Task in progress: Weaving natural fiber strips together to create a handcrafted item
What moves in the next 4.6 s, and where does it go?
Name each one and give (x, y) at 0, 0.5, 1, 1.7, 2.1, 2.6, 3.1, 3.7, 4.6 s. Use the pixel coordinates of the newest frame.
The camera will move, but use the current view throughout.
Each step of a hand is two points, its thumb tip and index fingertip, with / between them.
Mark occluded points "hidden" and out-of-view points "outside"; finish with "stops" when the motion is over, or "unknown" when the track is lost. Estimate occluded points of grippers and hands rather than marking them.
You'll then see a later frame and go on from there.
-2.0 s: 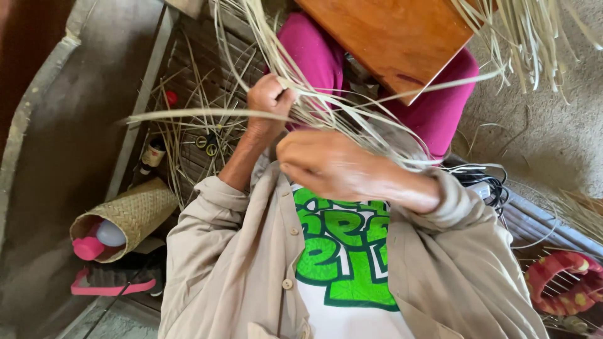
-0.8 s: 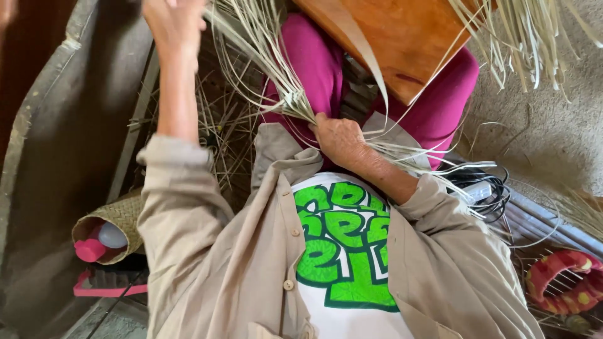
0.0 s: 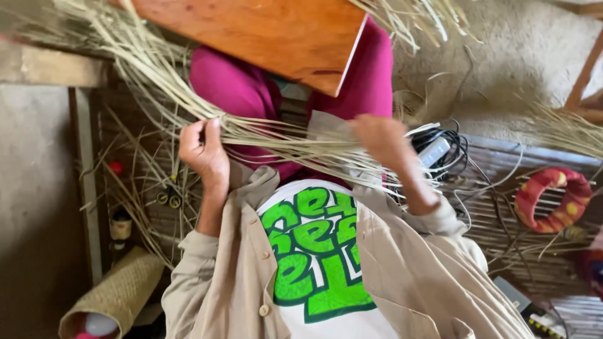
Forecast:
single pale fiber strip: hidden hidden hidden (299, 132) (305, 121) (268, 97) (264, 135) (248, 118) (239, 73)
left hand: (214, 120)/(210, 125) (178, 129)/(175, 129) (174, 127)/(177, 130) (295, 147)/(300, 139) (268, 135)/(265, 133) (95, 127)/(104, 125) (270, 147)/(266, 137) (218, 155)/(218, 164) (207, 126)/(204, 125)
right hand: (357, 132)/(354, 129) (432, 43)/(429, 41) (407, 53)/(406, 49) (310, 145)/(303, 142) (349, 130)/(346, 129) (432, 75)/(431, 72) (273, 139)/(267, 146) (285, 74)/(287, 83) (263, 122)/(257, 122)

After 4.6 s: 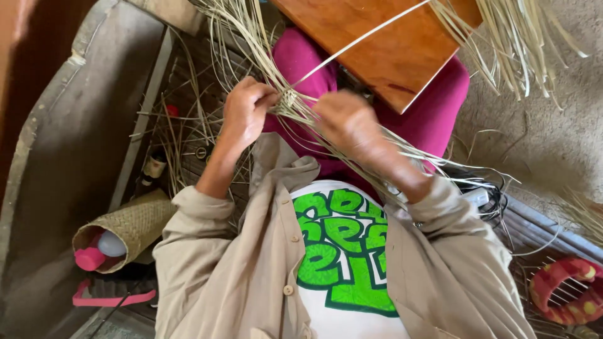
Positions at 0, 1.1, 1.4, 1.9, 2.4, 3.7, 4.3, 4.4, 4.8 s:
partly woven bundle of pale fiber strips: (287, 101) (273, 101) (275, 100) (276, 99) (275, 100) (283, 105) stops
single pale fiber strip: (325, 63) (315, 65) (322, 64) (323, 62) (316, 68) (324, 65) (356, 118) (361, 130) (356, 100)
right hand: (330, 114)/(325, 113) (280, 92)/(267, 93) (279, 95)/(275, 95) (281, 85)/(279, 91) (271, 103)/(279, 107) (285, 95)/(280, 92) (292, 111)/(293, 117) (288, 121)/(291, 124) (424, 53)/(536, 21)

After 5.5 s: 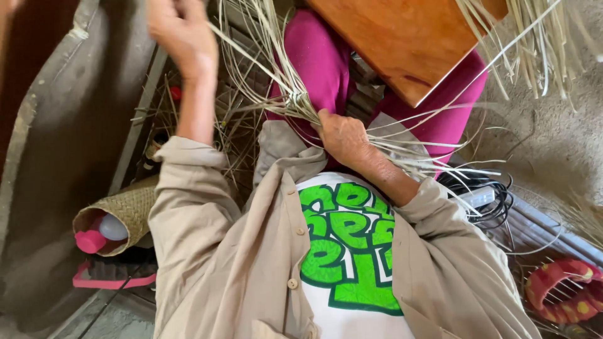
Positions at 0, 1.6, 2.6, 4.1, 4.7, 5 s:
partly woven bundle of pale fiber strips: (295, 97) (320, 102) (302, 96) (303, 93) (298, 92) (295, 96)
right hand: (314, 126)/(326, 123) (350, 131)/(347, 123) (335, 126)/(332, 120) (318, 132)/(316, 131) (312, 127)/(315, 132) (311, 130)/(322, 129)

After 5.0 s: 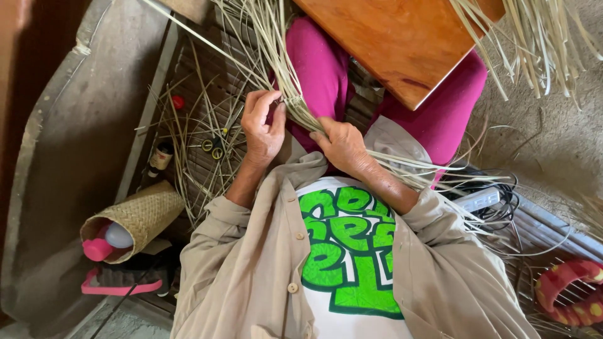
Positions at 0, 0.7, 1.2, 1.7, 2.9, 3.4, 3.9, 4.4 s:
partly woven bundle of pale fiber strips: (293, 101) (292, 105) (292, 101) (294, 99) (306, 97) stops
left hand: (284, 101)/(280, 91) (290, 101)/(278, 96) (293, 116)/(285, 106) (296, 190)/(303, 190) (295, 101)/(294, 100) (301, 104)/(295, 102) (298, 106)/(296, 94) (299, 101)/(294, 102)
right hand: (310, 134)/(321, 132) (310, 136)/(318, 134) (312, 132)/(320, 133) (315, 128)/(325, 139) (327, 123)/(322, 137) (330, 121)/(336, 110) (308, 112)/(320, 115) (312, 110)/(315, 108)

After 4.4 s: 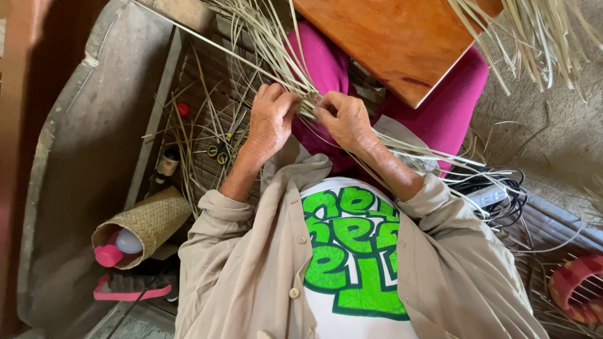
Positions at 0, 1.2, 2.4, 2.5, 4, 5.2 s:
partly woven bundle of pale fiber strips: (308, 101) (306, 97) (302, 99) (302, 100) (305, 100) (294, 98)
left hand: (302, 103)/(297, 103) (300, 103)/(296, 106) (300, 99)/(297, 97) (300, 98)/(296, 96) (305, 96)/(294, 94) (289, 98)/(289, 98)
right hand: (315, 111)/(318, 109) (313, 98)/(304, 92) (306, 95)/(298, 88) (306, 93)/(298, 86) (312, 108)/(311, 107) (298, 88)/(292, 85)

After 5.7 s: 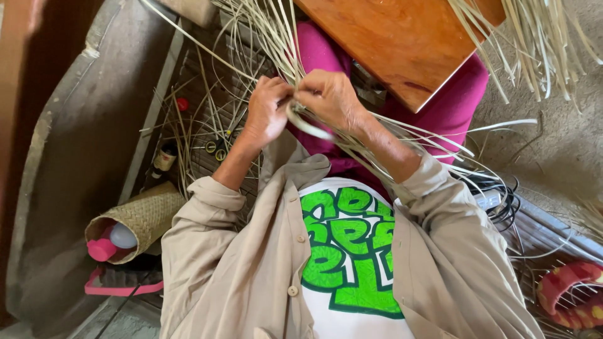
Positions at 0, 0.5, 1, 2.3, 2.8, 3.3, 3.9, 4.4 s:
partly woven bundle of pale fiber strips: (295, 96) (306, 99) (306, 100) (300, 98) (311, 98) (302, 99) (296, 101) (294, 102)
left hand: (296, 101)/(293, 100) (305, 98)/(303, 95) (305, 99)/(305, 96) (301, 100)/(296, 97) (311, 101)/(302, 101) (305, 99)/(296, 94) (297, 81)/(292, 96) (284, 94)/(286, 84)
right hand: (299, 94)/(297, 98) (310, 114)/(315, 110) (313, 102)/(306, 103) (300, 105)/(292, 96) (333, 141)/(335, 142) (304, 95)/(293, 89) (298, 101)/(295, 95) (297, 100)/(295, 97)

